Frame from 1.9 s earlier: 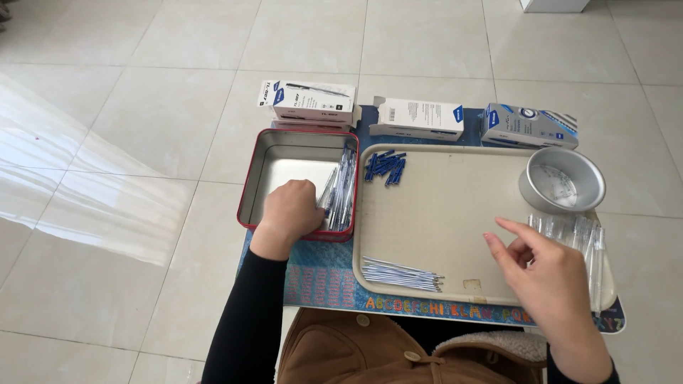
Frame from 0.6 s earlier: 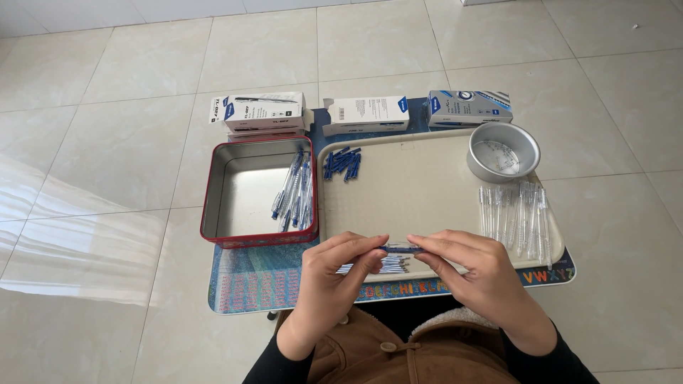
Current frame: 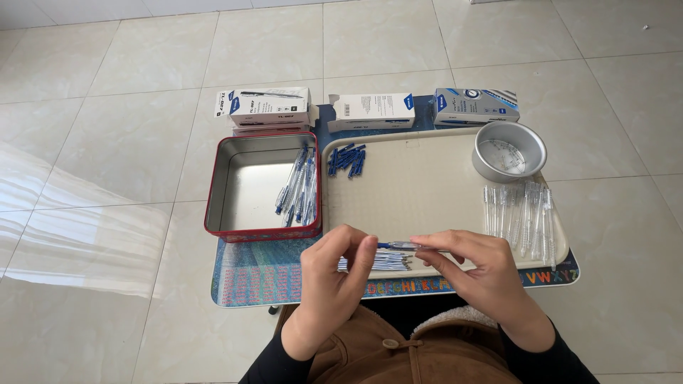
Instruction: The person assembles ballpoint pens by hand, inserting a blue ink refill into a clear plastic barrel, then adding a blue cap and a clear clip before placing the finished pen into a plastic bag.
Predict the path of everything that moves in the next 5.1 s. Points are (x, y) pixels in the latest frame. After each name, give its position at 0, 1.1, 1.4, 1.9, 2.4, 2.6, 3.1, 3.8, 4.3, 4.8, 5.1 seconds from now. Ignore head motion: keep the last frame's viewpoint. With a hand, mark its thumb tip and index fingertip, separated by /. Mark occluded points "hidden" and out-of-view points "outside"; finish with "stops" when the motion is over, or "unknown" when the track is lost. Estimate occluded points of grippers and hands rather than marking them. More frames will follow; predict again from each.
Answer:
clear pen barrel: (416, 246) (428, 209) (423, 212) (471, 183) (501, 183) (516, 147) (519, 193) (515, 201) hidden hidden hidden
clear pen barrel: hidden hidden hidden hidden hidden hidden hidden hidden (295, 178) (290, 145) (392, 217)
ink refill: hidden hidden (401, 219) (394, 222) (396, 215) (381, 220) (379, 234) hidden hidden hidden hidden
left hand: (370, 239)/(367, 259) (386, 190)/(389, 188) (390, 229)/(404, 218) (367, 232)/(380, 233) (361, 227)/(375, 218) (352, 229)/(362, 217) (340, 246)/(362, 221) (334, 225)/(353, 207) (294, 187)/(284, 186) (282, 174)/(277, 177) (395, 225)/(384, 225)
right hand: (417, 258)/(410, 242) (441, 208)/(429, 211) (440, 204)/(426, 210) (473, 207)/(462, 183) (485, 190)/(480, 183) (508, 155)/(524, 164) (514, 202)/(524, 186) (508, 196)/(524, 191) (467, 211)/(479, 198) (436, 225)/(440, 204) (397, 230)/(394, 211)

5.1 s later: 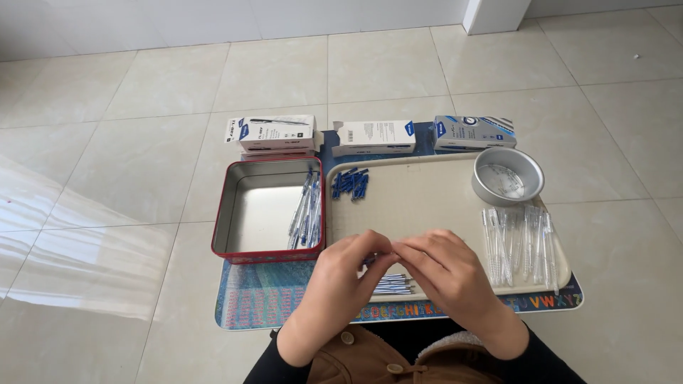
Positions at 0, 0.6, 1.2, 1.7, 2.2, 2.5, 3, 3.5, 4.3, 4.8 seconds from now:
clear pen barrel: (393, 250) (411, 255) (412, 255) (416, 254) (420, 253) (422, 255) (420, 241) (427, 239) (430, 251) (461, 237)
blue pen clip: hidden (393, 255) (393, 254) (369, 244) (367, 235) (355, 197) hidden hidden hidden hidden
ink refill: hidden hidden hidden hidden hidden hidden hidden (408, 246) (375, 268) (379, 274)
left hand: (395, 257)/(385, 258) (384, 259)/(385, 253) (383, 257)/(383, 254) (346, 236)/(350, 244) (354, 233)/(355, 237) (351, 216)/(353, 211) (374, 210)/(372, 206) (381, 256)/(388, 261) (332, 275)/(352, 267) (354, 276)/(363, 271)
right hand: (397, 262)/(395, 243) (412, 265)/(408, 249) (411, 265)/(407, 247) (416, 262)/(409, 250) (421, 261)/(413, 255) (423, 260)/(410, 253) (436, 244)/(418, 242) (451, 244)/(428, 234) (448, 253)/(425, 246) (459, 252)/(446, 251)

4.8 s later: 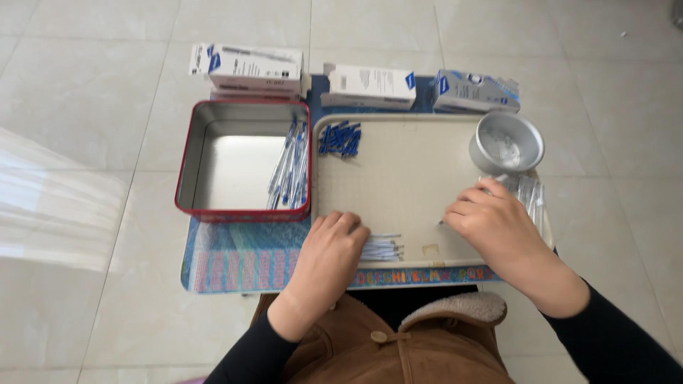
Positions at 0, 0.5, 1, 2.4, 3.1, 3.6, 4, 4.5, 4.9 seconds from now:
clear pen barrel: (470, 203) (519, 198) (508, 206) hidden hidden hidden hidden hidden hidden
clear pen barrel: hidden hidden hidden (425, 214) (432, 219) (430, 215) (440, 197) (447, 199) (489, 231)
blue pen clip: hidden hidden hidden (402, 209) (396, 208) (346, 139) (371, 137) (372, 146) (372, 146)
left hand: (351, 239)/(361, 235) (369, 239)/(361, 240) (267, 159)/(261, 159) (399, 211)/(400, 203) (383, 197)/(378, 203) (343, 143)/(342, 140) (374, 154)/(377, 149) (385, 213)/(397, 212) (368, 216)/(378, 213)
right hand: (466, 218)/(452, 216) (518, 202)/(524, 209) (501, 192)/(514, 188) (429, 225)/(416, 209) (427, 225)/(417, 216) (436, 223)/(425, 211) (452, 198)/(440, 199) (466, 199)/(449, 196) (462, 223)/(455, 189)

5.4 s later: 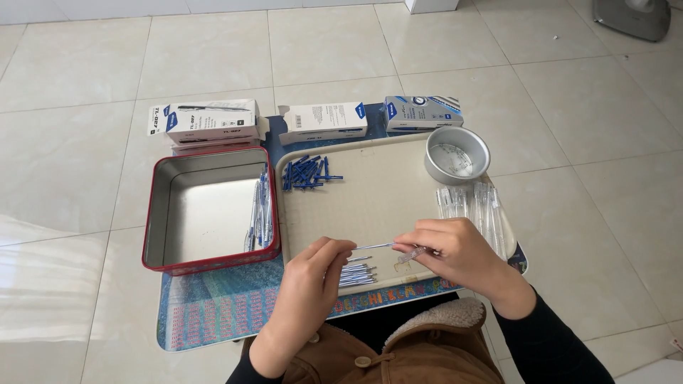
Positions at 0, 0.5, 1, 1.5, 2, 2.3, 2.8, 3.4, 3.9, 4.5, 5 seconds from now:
clear pen barrel: (414, 254) (470, 145) (480, 203) hidden hidden hidden hidden hidden hidden hidden hidden
clear pen barrel: hidden hidden hidden hidden hidden hidden (357, 248) (370, 246) (377, 241) (388, 236) (376, 227)
blue pen clip: hidden hidden hidden hidden hidden hidden hidden (354, 249) (341, 246) (314, 179) hidden
ink refill: (367, 246) (337, 252) (343, 253) hidden hidden hidden hidden hidden hidden hidden hidden
left hand: (344, 253)/(352, 249) (309, 257)/(318, 251) (323, 264)/(324, 260) (260, 219)/(248, 222) (256, 213)/(240, 222) (300, 227)/(299, 211) (344, 242)/(344, 247) (347, 255)/(347, 250) (325, 247)/(325, 250) (309, 201)/(309, 200) (347, 211)/(353, 218)
right hand: (400, 251)/(393, 244) (453, 152)/(462, 162) (478, 208)/(485, 199) (469, 196)/(487, 184) (419, 227)/(415, 203) (374, 249)/(369, 222) (365, 258)/(354, 240) (372, 257)/(364, 239) (376, 254)/(370, 240) (384, 241)/(375, 234) (381, 232)/(369, 236)

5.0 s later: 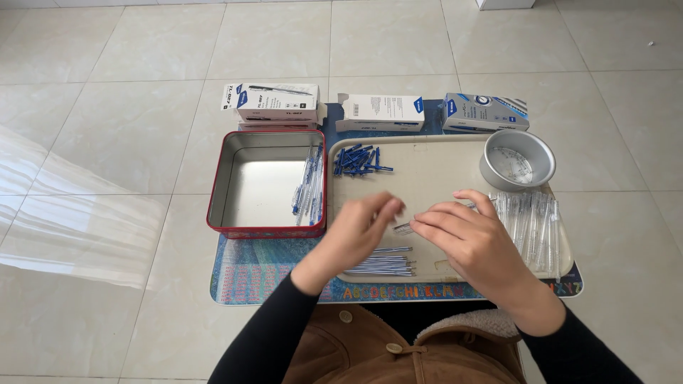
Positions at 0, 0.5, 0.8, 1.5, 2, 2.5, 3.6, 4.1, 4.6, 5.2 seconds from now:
clear pen barrel: (425, 221) (438, 212) (433, 212) (439, 217) (445, 255) (539, 160) (532, 218) hidden hidden hidden
clear pen barrel: hidden hidden hidden hidden hidden hidden hidden hidden (295, 169) (431, 240)
ink refill: (403, 226) (410, 229) (412, 227) (403, 224) (405, 237) (389, 234) hidden hidden hidden hidden
left hand: (396, 201)/(401, 209) (388, 247)/(393, 234) (383, 243)/(384, 226) (377, 232)/(382, 228) (379, 246)/(399, 231) (354, 242)/(373, 228) unknown
right hand: (430, 227)/(417, 229) (434, 225)/(411, 220) (431, 223)/(420, 224) (445, 220)/(431, 215) (427, 242)/(421, 232) (532, 172)/(547, 153) (529, 214)/(550, 204) (536, 212)/(538, 211) (469, 226)/(471, 224) (438, 254)/(423, 226)

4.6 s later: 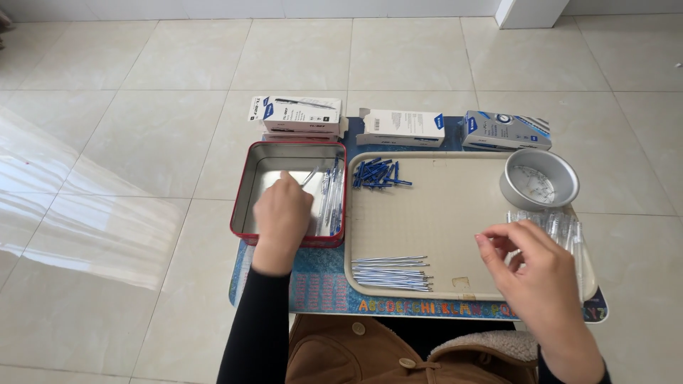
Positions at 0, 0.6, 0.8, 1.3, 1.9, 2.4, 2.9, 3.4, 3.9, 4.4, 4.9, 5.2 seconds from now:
clear pen barrel: (308, 179) (439, 255) (444, 256) (448, 263) (450, 262) (455, 251) (461, 236) (468, 204) (481, 208) (475, 228) (541, 224) (543, 241)
blue pen clip: hidden (420, 251) (425, 253) (430, 261) (431, 259) (411, 236) (380, 167) hidden hidden hidden hidden hidden
ink refill: hidden hidden hidden hidden hidden hidden (440, 237) (434, 227) (396, 239) (397, 239) (399, 261) hidden
left hand: (297, 197)/(293, 198) (425, 260)/(424, 248) (414, 254)/(412, 252) (417, 264)/(423, 252) (419, 263)/(421, 254) (384, 232)/(385, 242) (375, 188)/(381, 183) (417, 236)/(432, 231) (389, 236)/(403, 232) (380, 240)/(402, 237) (396, 257)/(400, 257) (401, 265)/(401, 264)
right hand: (479, 243)/(481, 241) (447, 269)/(432, 240) (444, 269)/(437, 250) (453, 277)/(450, 255) (459, 271)/(452, 254) (456, 262)/(449, 243) (473, 238)/(463, 233) (471, 204)/(455, 213) (488, 217)/(475, 204) (475, 232)/(464, 232) (535, 234)/(544, 241) (531, 239)/(548, 236)

